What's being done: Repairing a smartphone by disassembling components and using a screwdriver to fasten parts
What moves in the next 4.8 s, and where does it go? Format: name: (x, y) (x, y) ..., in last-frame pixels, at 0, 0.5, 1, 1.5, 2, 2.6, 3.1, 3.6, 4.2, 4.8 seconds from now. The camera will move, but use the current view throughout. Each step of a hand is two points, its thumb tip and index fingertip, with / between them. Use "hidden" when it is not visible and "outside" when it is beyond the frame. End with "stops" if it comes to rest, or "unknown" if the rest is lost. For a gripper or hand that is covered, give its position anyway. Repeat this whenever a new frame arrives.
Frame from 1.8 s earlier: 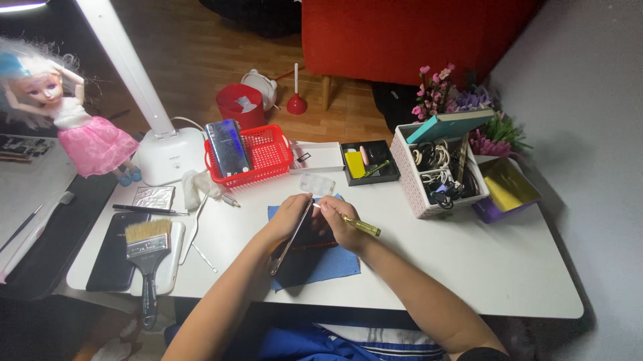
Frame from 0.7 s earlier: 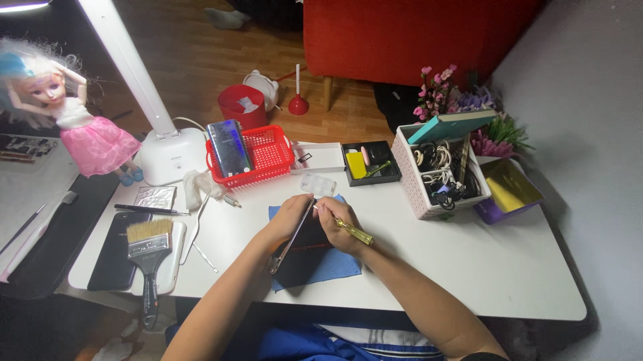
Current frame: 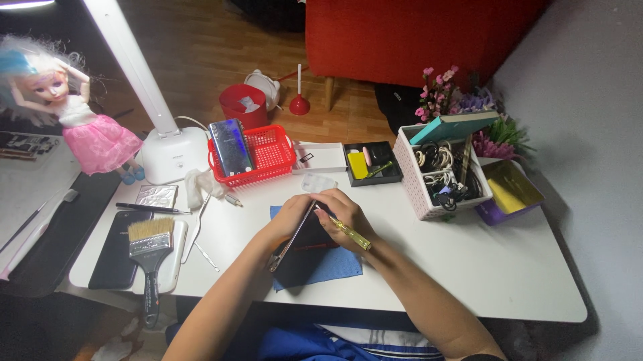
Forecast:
yellow-handled screwdriver: (345, 229) (346, 230) (344, 232) (346, 228) (352, 213) (351, 212) (353, 207) stops
left hand: (313, 193)/(324, 201) (318, 197)/(326, 204) (322, 196)/(327, 206) (320, 198)/(325, 209) (321, 199)/(325, 210) (320, 198)/(323, 210) (316, 199)/(316, 214) (318, 199)/(320, 215) (317, 198)/(318, 213) (318, 199)/(324, 212)
right hand: (317, 209)/(311, 195) (319, 211)/(311, 200) (318, 215)/(310, 200) (318, 215)/(309, 200) (318, 208)/(315, 207) (321, 203)/(315, 206) (324, 200)/(316, 201) (325, 198)/(317, 199) (329, 196)/(317, 198) (323, 200)/(317, 199)

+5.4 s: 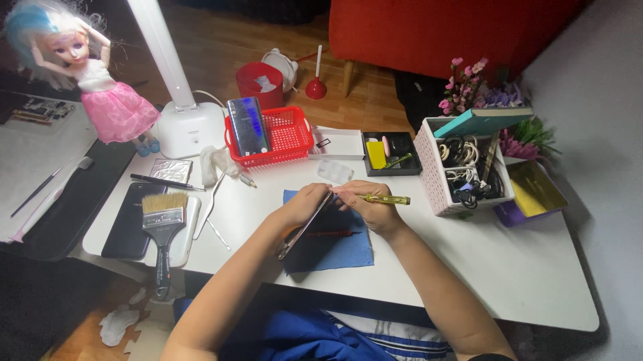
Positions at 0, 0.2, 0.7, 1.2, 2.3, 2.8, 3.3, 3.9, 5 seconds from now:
opened smartphone with orange flex cables: (305, 226) (306, 226) (311, 232) (304, 217) (306, 223) (297, 218) (300, 220) (300, 202) (304, 209)
yellow-handled screwdriver: (374, 199) (373, 200) (371, 209) (373, 209) (354, 197) (344, 179) (349, 177) (316, 186) (333, 192)
left hand: (332, 185)/(339, 199) (329, 186)/(337, 198) (335, 191)/(342, 202) (321, 169)/(328, 191) (349, 192)/(352, 208) (339, 166)/(339, 192) (344, 175)/(338, 201) (304, 149)/(309, 174) (316, 155)/(317, 174)
right hand: (335, 192)/(332, 191) (334, 192)/(331, 190) (336, 189)/(333, 192) (357, 180)/(362, 172) (354, 194)/(362, 196) (342, 184)/(345, 176) (340, 185)/(339, 183) (326, 204)/(319, 197) (332, 195)/(332, 196)

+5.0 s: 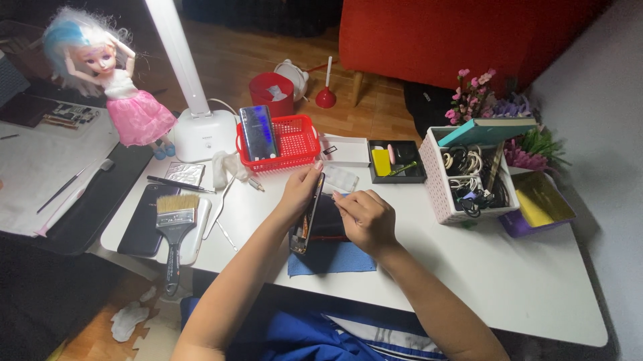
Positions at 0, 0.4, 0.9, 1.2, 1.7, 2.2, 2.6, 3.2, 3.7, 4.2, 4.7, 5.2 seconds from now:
opened smartphone with orange flex cables: (308, 214) (309, 214) (309, 214) (309, 213) (311, 212) (312, 207) (325, 194) (311, 202) (313, 208) stops
yellow-handled screwdriver: (337, 197) (329, 206) (323, 218) (321, 224) (321, 230) (321, 235) (337, 229) (340, 229) (342, 218) (339, 221) (345, 226) (342, 230)
left hand: (322, 161)/(322, 180) (321, 164)/(321, 183) (319, 165)/(320, 184) (321, 165)/(321, 185) (321, 164)/(323, 182) (312, 160)/(321, 175) (327, 166)/(323, 163) (326, 163)/(327, 170) (331, 170)/(330, 172) stops
right hand: (336, 199)/(335, 201) (334, 207)/(336, 209) (326, 216)/(331, 220) (324, 222)/(331, 225) (318, 234)/(331, 237) (302, 245)/(324, 233) (328, 218)/(341, 229) (315, 225)/(314, 237) (318, 228)/(320, 234) (314, 236)/(318, 236) (314, 235)/(317, 226) (319, 237)/(323, 218)

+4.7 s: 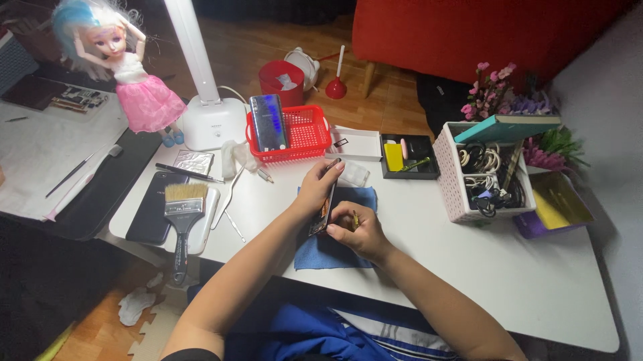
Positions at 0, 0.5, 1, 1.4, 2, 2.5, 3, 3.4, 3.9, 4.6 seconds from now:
yellow-handled screwdriver: (356, 221) (352, 224) (353, 225) (354, 227) (347, 234) (348, 234) (348, 235) (348, 232) (343, 241) (350, 226)
left hand: (345, 163)/(341, 167) (342, 163)/(339, 167) (332, 154)/(321, 156) (335, 153)/(330, 161) (337, 153)/(334, 162) (340, 153)/(336, 162) (340, 151)/(336, 163) (337, 157)/(332, 166) (347, 164)/(339, 173) (345, 166)/(340, 176)
right hand: (324, 228)/(326, 220) (328, 231)/(332, 212) (339, 224)/(328, 204) (335, 216)/(322, 198) (333, 219)/(323, 195) (334, 219)/(324, 194) (335, 219)/(325, 193) (331, 221)/(321, 201) (329, 225)/(324, 211) (330, 223)/(321, 217)

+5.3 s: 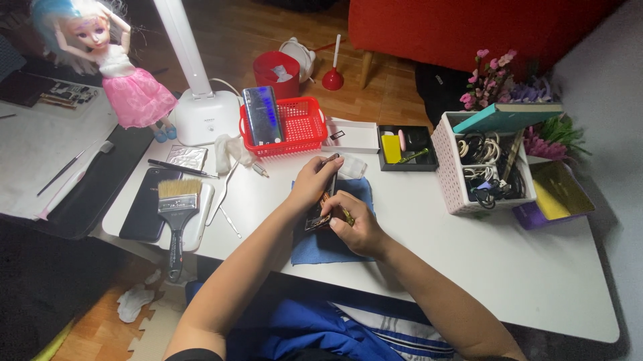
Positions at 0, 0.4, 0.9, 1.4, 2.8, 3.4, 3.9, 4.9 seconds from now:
opened smartphone with orange flex cables: (321, 197) (313, 187) (309, 177) (306, 175) (317, 167) (319, 161) (319, 162) (332, 155)
yellow-handled screwdriver: (348, 216) (353, 212) (359, 203) (358, 200) (367, 195) (375, 190) (376, 190) (384, 187)
left hand: (342, 159)/(335, 165) (323, 143)/(314, 147) (311, 138)/(290, 139) (309, 137)/(284, 137) (298, 131)/(300, 145) (289, 134)/(287, 140) (289, 133)/(286, 140) (286, 140)/(303, 135)
right hand: (330, 219)/(323, 214) (333, 214)/(326, 188) (335, 202)/(327, 199) (336, 201)/(330, 199) (343, 191)/(341, 189) (352, 183)/(349, 178) (349, 182)/(347, 177) (367, 175)/(365, 171)

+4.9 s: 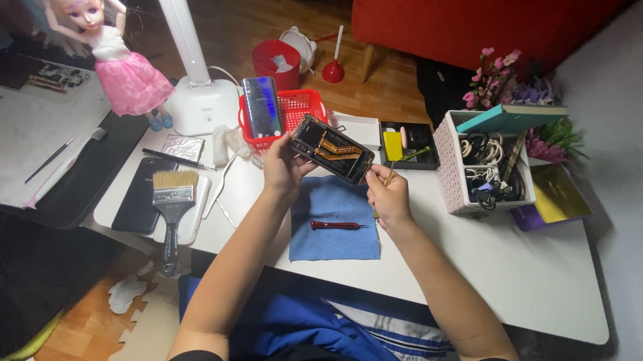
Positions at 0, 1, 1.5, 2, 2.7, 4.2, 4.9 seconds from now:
opened smartphone with orange flex cables: (333, 149) (333, 151) (339, 167) (341, 170) (341, 175) (335, 181) (337, 182)
left hand: (287, 133)/(304, 128) (263, 132)/(305, 128) (339, 160)/(330, 137) (334, 155)/(337, 154) (333, 158)/(338, 162) (331, 163)/(343, 170) (336, 168)/(344, 170)
right hand: (368, 171)/(365, 167) (364, 171)/(365, 170) (360, 176)/(357, 170) (364, 175)/(362, 151) (358, 185)/(357, 165) (359, 186)/(354, 175) (367, 182)/(355, 176)

